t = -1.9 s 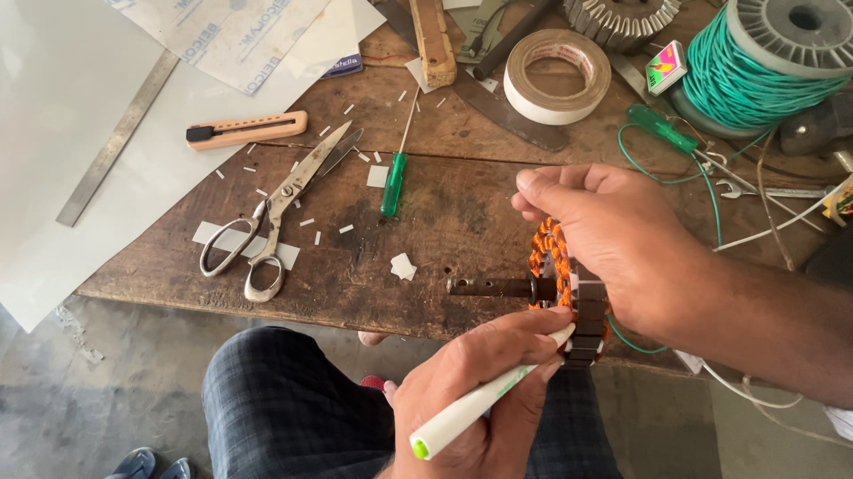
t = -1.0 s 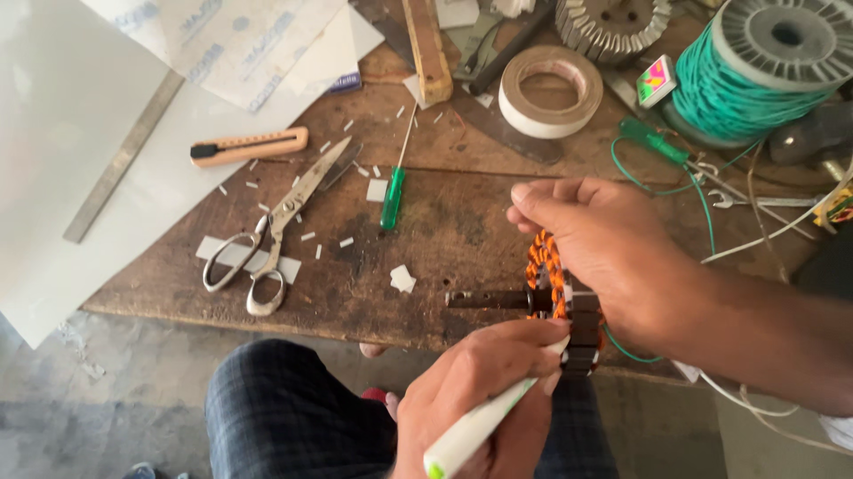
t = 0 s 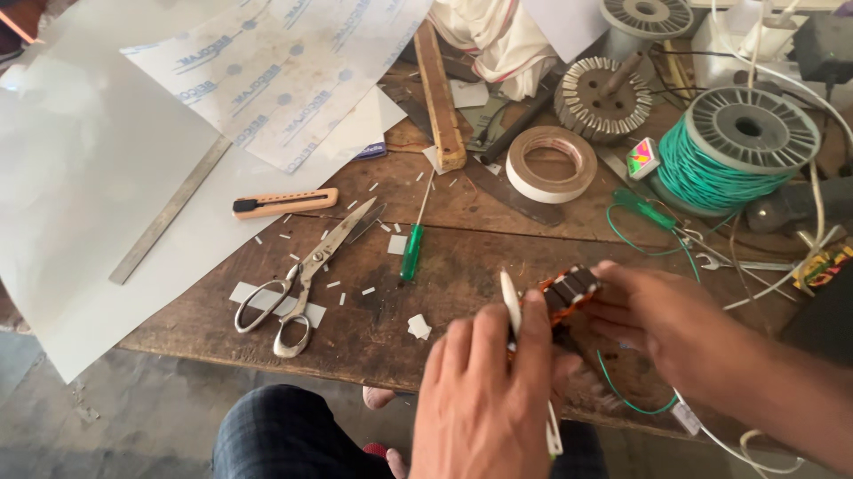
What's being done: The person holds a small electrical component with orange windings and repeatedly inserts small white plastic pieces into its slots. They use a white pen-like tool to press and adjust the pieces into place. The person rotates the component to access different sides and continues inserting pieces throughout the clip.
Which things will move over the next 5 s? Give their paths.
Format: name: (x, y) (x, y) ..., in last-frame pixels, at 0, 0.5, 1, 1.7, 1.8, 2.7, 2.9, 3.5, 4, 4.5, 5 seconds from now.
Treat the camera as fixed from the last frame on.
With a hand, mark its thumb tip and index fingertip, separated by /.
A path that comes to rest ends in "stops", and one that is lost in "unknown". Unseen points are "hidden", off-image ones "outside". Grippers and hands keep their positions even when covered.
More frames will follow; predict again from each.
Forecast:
stator with orange windings: (565, 295) (551, 318) (549, 330) (540, 327) (541, 328) (544, 334) (542, 333) (540, 330) (543, 322) (548, 338) (544, 336)
white pen with green end: (525, 349) (522, 376) (527, 432) (535, 390) (536, 390) (484, 405) (489, 400) (483, 386) (492, 365) (433, 352) (367, 268)
small white plastic piece: hidden hidden hidden hidden hidden hidden hidden hidden hidden (425, 279) (411, 320)
left hand: (567, 367)/(531, 295) (565, 392)/(540, 333) (550, 432)/(532, 403) (548, 391)/(544, 391) (549, 391)/(547, 391) (536, 370)/(523, 362) (548, 367)/(533, 368) (530, 354)/(526, 353) (547, 335)/(539, 342) (484, 326)/(460, 308) (405, 349)/(407, 303)
right hand: (607, 267)/(587, 284) (556, 231)/(542, 242) (538, 251)/(525, 254) (543, 254)/(530, 253) (543, 254)/(531, 253) (534, 259)/(520, 258) (537, 263)/(520, 261) (534, 260)/(520, 259) (543, 265)/(526, 265) (537, 257)/(522, 260) (532, 257)/(517, 260)

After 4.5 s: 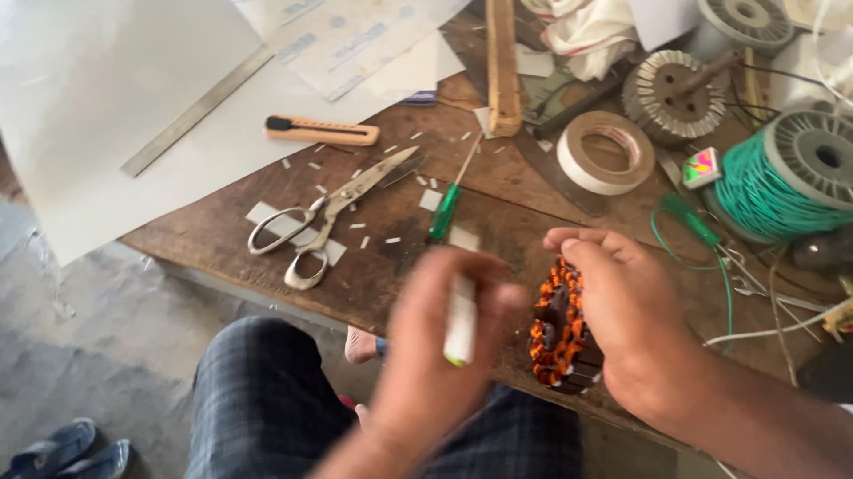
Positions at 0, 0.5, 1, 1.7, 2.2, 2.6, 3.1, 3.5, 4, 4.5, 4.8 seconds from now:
white pen with green end: (461, 313) (399, 217) (391, 236) stops
small white plastic piece: (464, 238) (435, 278) (411, 311) (412, 344) (557, 330) (575, 343) (578, 351) stops
left hand: (515, 299)/(493, 275) (420, 307)/(431, 261) (413, 332)/(406, 293) (411, 372)/(418, 344) (545, 359)/(548, 348) (557, 356)/(562, 331) (552, 371)/(562, 353) (553, 367)/(567, 342) (551, 368)/(562, 353) (553, 374)/(564, 363) (555, 365)/(566, 348)

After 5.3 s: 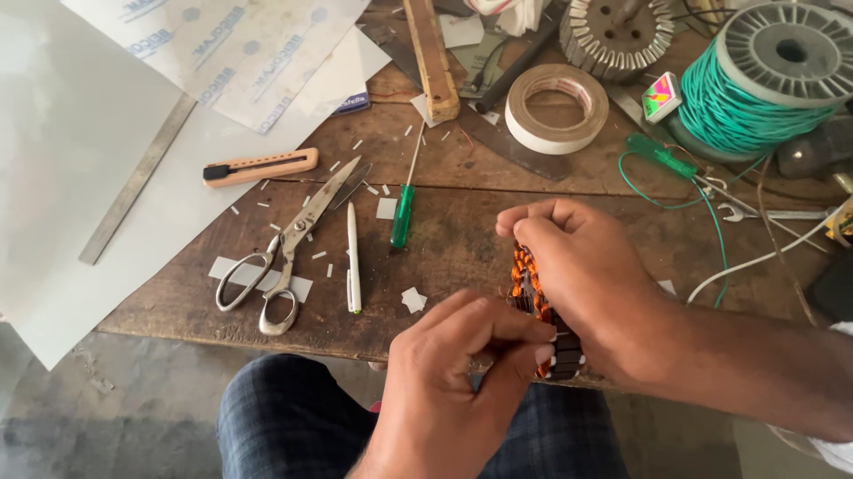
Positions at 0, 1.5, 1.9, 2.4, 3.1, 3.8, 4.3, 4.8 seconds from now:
stator with orange windings: (544, 306) (533, 299) (534, 300) (531, 305) (519, 318) (519, 309) (528, 301) (528, 300)
small white plastic piece: (552, 338) (536, 322) (538, 321) (536, 327) (519, 361) (526, 346) (534, 326) (538, 328)
left hand: (541, 352)/(540, 334) (530, 336)/(515, 310) (528, 330)/(519, 316) (524, 337)/(514, 325) (532, 376)/(500, 356) (521, 359)/(517, 361) (532, 332)/(532, 340) (533, 334)/(531, 345)
right hand: (526, 229)/(506, 232) (537, 186)/(523, 198) (540, 177)/(523, 197) (537, 177)/(519, 199) (547, 196)/(522, 217) (561, 195)/(539, 206) (568, 187)/(545, 197) (567, 185)/(544, 194)

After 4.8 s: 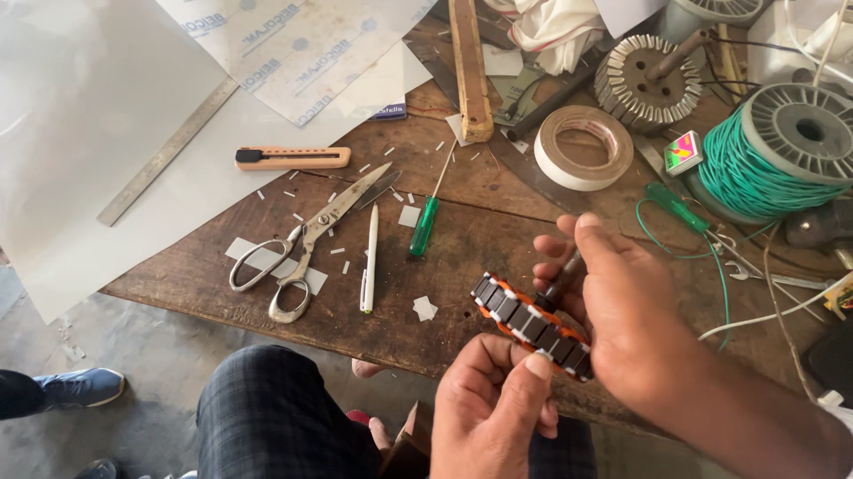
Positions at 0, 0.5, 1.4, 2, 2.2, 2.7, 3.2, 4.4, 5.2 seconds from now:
stator with orange windings: (533, 326) (549, 331) (549, 335) (538, 337) (528, 344) (508, 352) (499, 356) (523, 332) (531, 322)
small white plastic piece: (542, 354) (556, 354) hidden hidden hidden hidden hidden hidden (517, 352)
left hand: (537, 359)/(533, 370) (547, 362)/(540, 340) (548, 374)/(554, 344) (535, 388)/(537, 357) (527, 404)/(521, 376) (499, 416)/(484, 391) (485, 424)/(468, 397) (499, 358)/(503, 375) (492, 351)/(511, 359)
right hand: (586, 221)/(562, 226) (591, 219)/(563, 228) (580, 222)/(552, 230) (576, 228)/(547, 240) (570, 240)/(543, 252) (545, 260)/(516, 269) (531, 263)/(506, 272) (595, 245)/(572, 252) (608, 239)/(584, 250)

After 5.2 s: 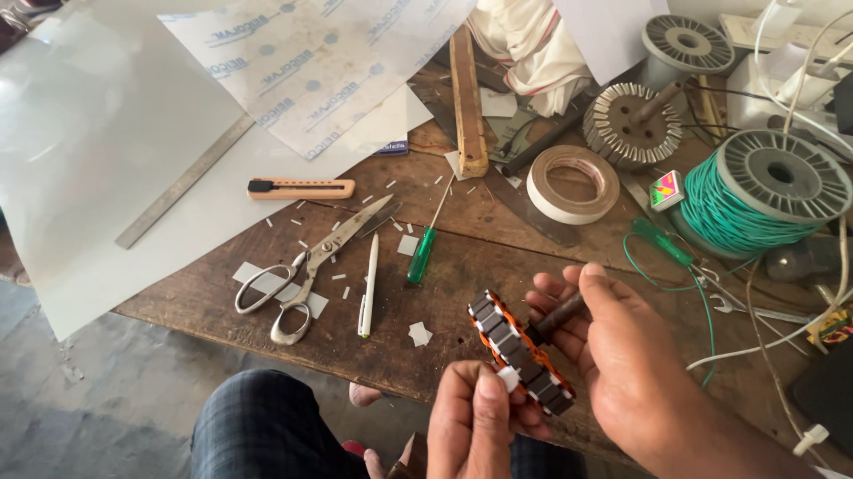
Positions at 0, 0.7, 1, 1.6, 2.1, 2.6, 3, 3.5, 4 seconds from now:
stator with orange windings: (524, 350) (532, 326) (543, 319) (529, 340) (530, 345) (532, 347) (531, 346) (539, 341) (542, 341)
white pen with green end: (369, 286) (369, 286) (369, 286) (369, 286) (369, 286) (354, 338) (338, 396) (508, 436) (517, 438)
small white plastic piece: (508, 378) hidden hidden hidden (408, 363) stops
left hand: (485, 378)/(504, 387) (470, 296)/(474, 284) (504, 339)/(517, 321) (464, 372)/(468, 365) (389, 330)/(385, 312) (377, 274)/(384, 253) (375, 352)/(377, 307) (537, 431)/(516, 399) (541, 431)/(527, 392)
right hand: (596, 271)/(574, 281) (555, 245)/(541, 262) (613, 266)/(599, 276) (532, 256)/(520, 258) (529, 267)/(517, 270) (533, 269)/(517, 270) (537, 266)/(520, 271) (561, 269)/(542, 265) (570, 269)/(552, 261)

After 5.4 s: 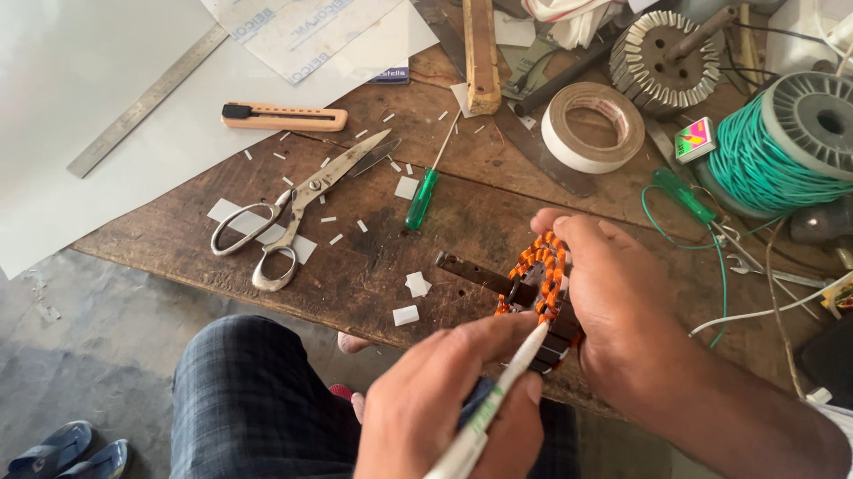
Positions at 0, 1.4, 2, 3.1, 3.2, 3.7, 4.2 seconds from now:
stator with orange windings: (544, 299) (531, 303) (532, 307) (534, 343) (534, 344) (537, 341) (531, 306)
white pen with green end: (493, 403) (431, 328) (409, 313) (557, 200) (558, 202) (564, 212) (444, 273)
left hand: (526, 387)/(525, 327) (478, 334)/(501, 325) (479, 326)/(491, 291) (555, 266)/(543, 222) (557, 263)/(544, 219) (545, 288)/(539, 242) (486, 310)/(485, 266)
right hand: (566, 225)/(544, 225) (533, 220)/(518, 225) (536, 219)/(520, 229) (529, 224)/(514, 242) (526, 228)/(514, 241) (526, 234)/(515, 233) (536, 216)/(515, 227)

